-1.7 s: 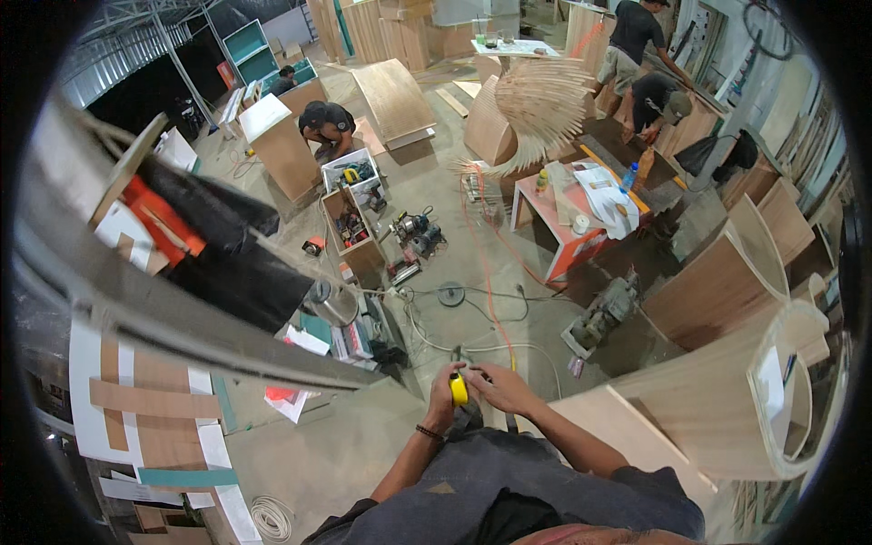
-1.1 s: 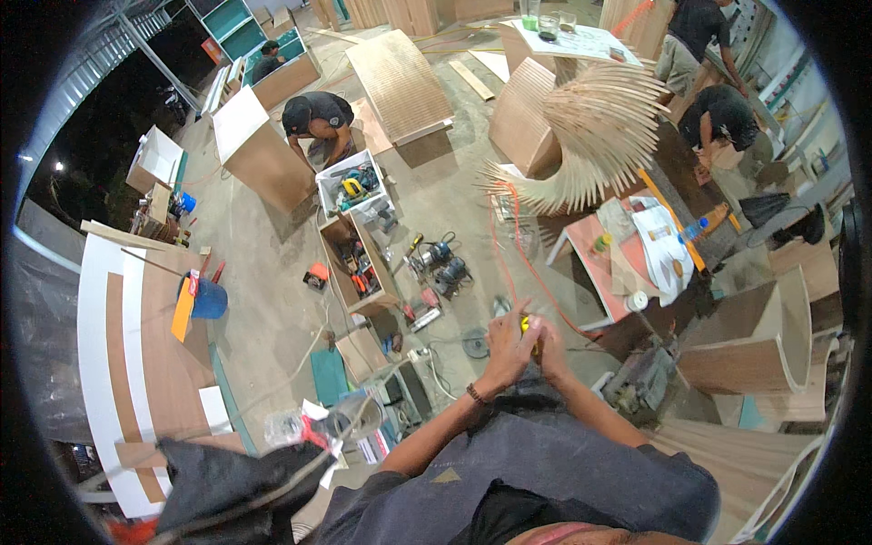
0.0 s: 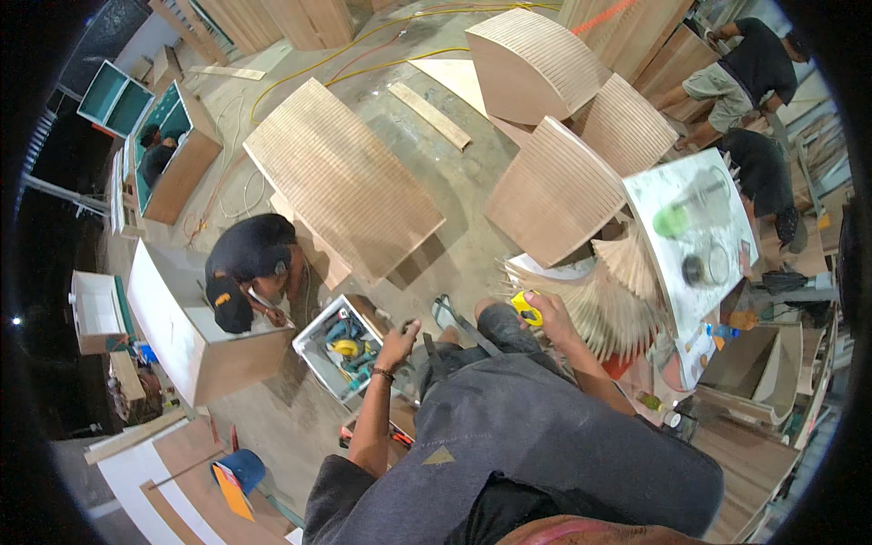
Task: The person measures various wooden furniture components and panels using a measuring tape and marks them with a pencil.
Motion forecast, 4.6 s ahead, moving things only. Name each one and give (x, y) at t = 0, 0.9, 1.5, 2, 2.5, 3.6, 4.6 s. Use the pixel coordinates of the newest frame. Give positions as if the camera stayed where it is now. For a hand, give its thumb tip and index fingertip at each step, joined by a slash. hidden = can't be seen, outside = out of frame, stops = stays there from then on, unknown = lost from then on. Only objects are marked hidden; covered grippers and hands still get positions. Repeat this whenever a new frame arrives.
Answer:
yellow tape measure: (527, 309) (498, 68) outside outside outside outside outside
left hand: (419, 323)/(416, 324) (443, 80)/(444, 94) outside outside outside outside outside
right hand: (527, 295)/(518, 305) (500, 56)/(492, 67) outside outside outside outside outside

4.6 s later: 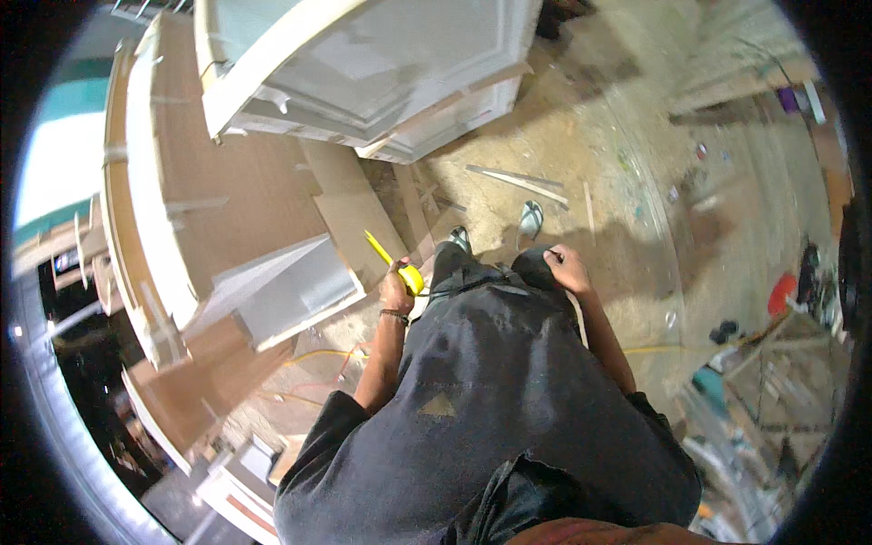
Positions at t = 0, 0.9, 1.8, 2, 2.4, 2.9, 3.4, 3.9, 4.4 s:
yellow tape measure: (411, 279) (416, 292) (313, 265) (292, 271) (229, 237) (155, 148) (186, 96) (184, 97) (201, 114)
green pencil: (557, 256) (436, 152) outside outside outside (237, 5) hidden hidden hidden
long cardboard strip: hidden outside outside outside outside outside (199, 2) (182, 1) outside
left hand: (390, 261)/(405, 260) (382, 287)/(399, 278) (275, 265)/(292, 246) (254, 274)/(272, 255) (196, 238)/(215, 220) (136, 111)/(157, 111) (198, 53)/(197, 73) (194, 50)/(193, 69) (159, 43)/(159, 44)
right hand: (545, 255)/(550, 254) (429, 163)/(438, 158) outside outside outside (197, 14)/(205, 4) (208, 47)/(215, 41) (178, 45)/(188, 40) (169, 49)/(175, 43)

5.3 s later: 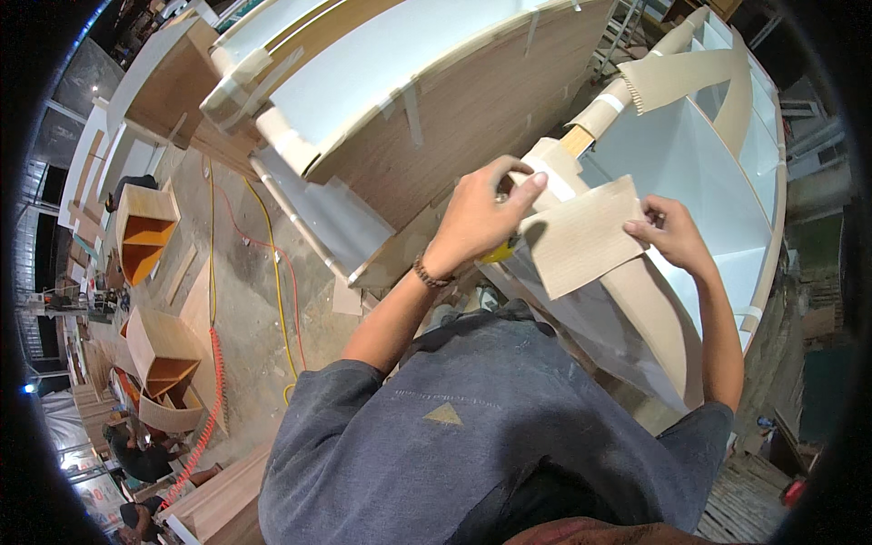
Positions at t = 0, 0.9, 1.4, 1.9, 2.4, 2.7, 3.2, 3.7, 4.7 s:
yellow tape measure: (499, 251) (390, 364) (326, 355) (369, 276) (348, 268) (349, 249) (352, 246) (337, 257) (344, 255)
left hand: (541, 181)/(526, 178) (418, 345)/(404, 294) (342, 322)/(344, 334) (384, 245)/(380, 256) (362, 238)/(361, 251) (363, 215)/(364, 226) (355, 213)/(355, 225) (347, 221)/(348, 233) (349, 221)/(351, 234)
right hand: (628, 227)/(642, 226) (395, 339)/(402, 327) (495, 176)/(492, 179) (450, 177)/(443, 180) (434, 167)/(430, 176) (466, 128)/(463, 137) (490, 109)/(488, 108) (473, 118)/(467, 119) (459, 300)/(452, 309)

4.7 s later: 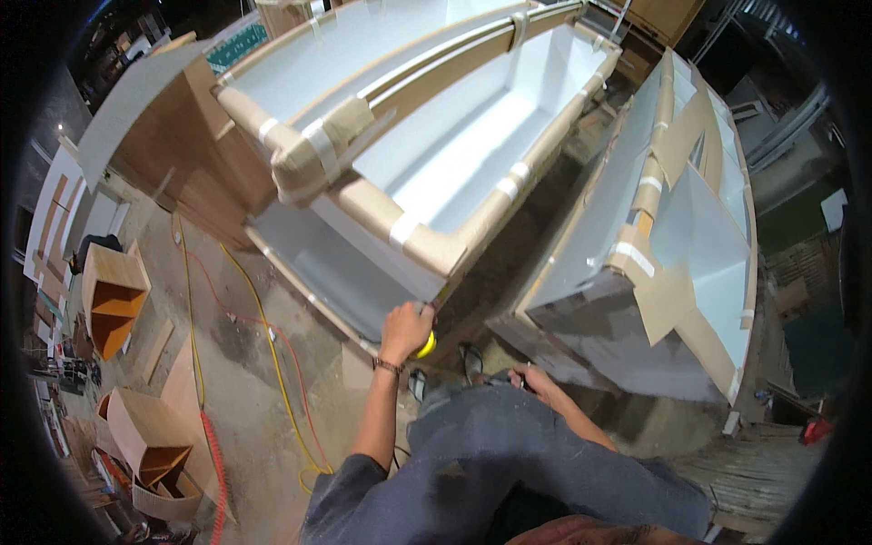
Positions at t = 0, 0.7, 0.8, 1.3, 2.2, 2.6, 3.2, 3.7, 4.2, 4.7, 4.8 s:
yellow tape measure: (425, 343) (424, 339) (421, 336) (414, 337) (405, 340) (402, 343) (405, 341) (404, 343) (407, 344) (422, 344) (442, 339)
green pencil: (523, 377) (510, 368) (508, 368) (527, 355) (566, 354) (668, 365) (708, 289) (687, 289) stops
left hand: (429, 307)/(426, 320) (432, 301)/(429, 316) (433, 298)/(426, 316) (431, 295)/(422, 317) (427, 294)/(412, 319) (425, 295)/(411, 321) (428, 295)/(413, 321) (425, 297)/(413, 323) (429, 298)/(413, 325) (442, 300)/(434, 321) (457, 298)/(454, 319)
right hand: (517, 364)/(512, 373) (499, 367)/(498, 378) (498, 365)/(496, 379) (532, 339)/(516, 357) (549, 353)/(543, 351) (649, 366)/(646, 355) (697, 285)/(694, 276) (674, 286)/(670, 283) stops

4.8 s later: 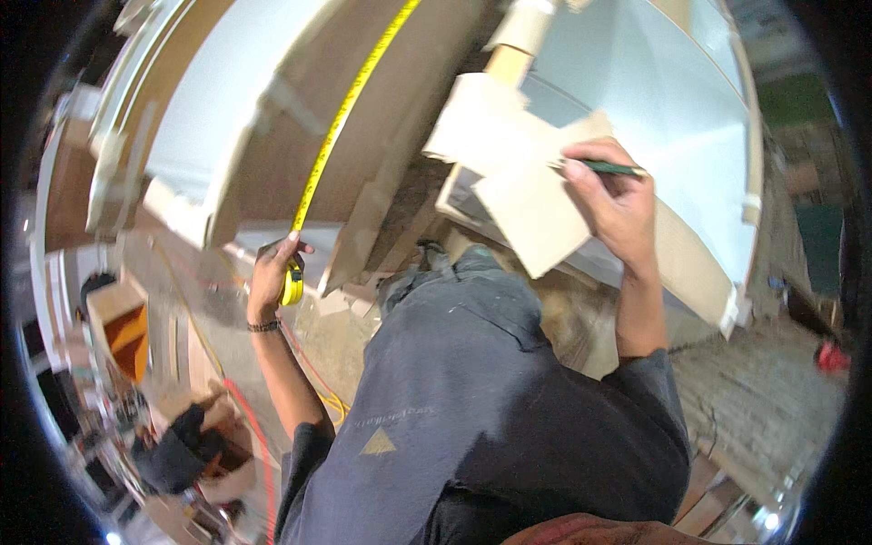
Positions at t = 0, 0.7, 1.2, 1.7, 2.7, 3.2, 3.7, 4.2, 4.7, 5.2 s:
yellow tape measure: (292, 282) (390, 263) (414, 277) (414, 279) (387, 271) (398, 311) (388, 343) (368, 324) (380, 278) (369, 309)
green pencil: (605, 168) (595, 175) (595, 170) (600, 171) (656, 182) (708, 335) (414, 254) (431, 197) (424, 163) (428, 136)
left hand: (294, 234)/(307, 253) (395, 201)/(420, 227) (410, 200)/(455, 218) (414, 206)/(455, 224) (391, 205)/(414, 224) (397, 256)/(412, 272) (385, 302)/(394, 315) (369, 300)/(372, 305) (377, 263)/(375, 265) (364, 291)/(363, 295)
right hand: (573, 167)/(569, 159) (558, 174)/(562, 172) (561, 169)/(563, 169) (566, 169)/(569, 172) (622, 164)/(616, 162) (673, 361)/(628, 337) (398, 260)/(398, 265) (416, 191)/(416, 193) (415, 162)/(414, 164) (420, 135)/(418, 136)

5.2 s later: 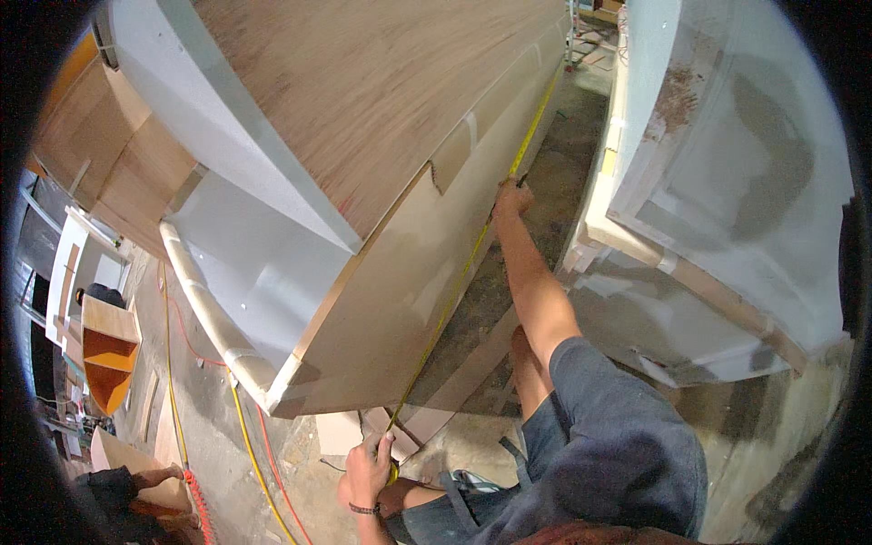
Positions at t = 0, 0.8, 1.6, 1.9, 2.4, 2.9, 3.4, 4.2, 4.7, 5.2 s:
yellow tape measure: (391, 470) (376, 469) (357, 453) (358, 448) (358, 448) (388, 446) (397, 479) outside hidden hidden
green pencil: (522, 180) (521, 151) (498, 273) (467, 269) (476, 249) (508, 243) (500, 312) hidden hidden hidden
left hand: (387, 435)/(383, 441) (373, 431)/(373, 437) (357, 412)/(362, 428) (358, 410)/(362, 425) (356, 411)/(363, 427) (398, 408)/(402, 420) (412, 440)/(420, 456) outside unknown
right hand: (510, 176)/(507, 181) (514, 149)/(524, 154) (488, 276)/(488, 281) (468, 256)/(460, 261) (462, 243)/(461, 248) (498, 238)/(496, 244) (483, 305)/(484, 310) unknown

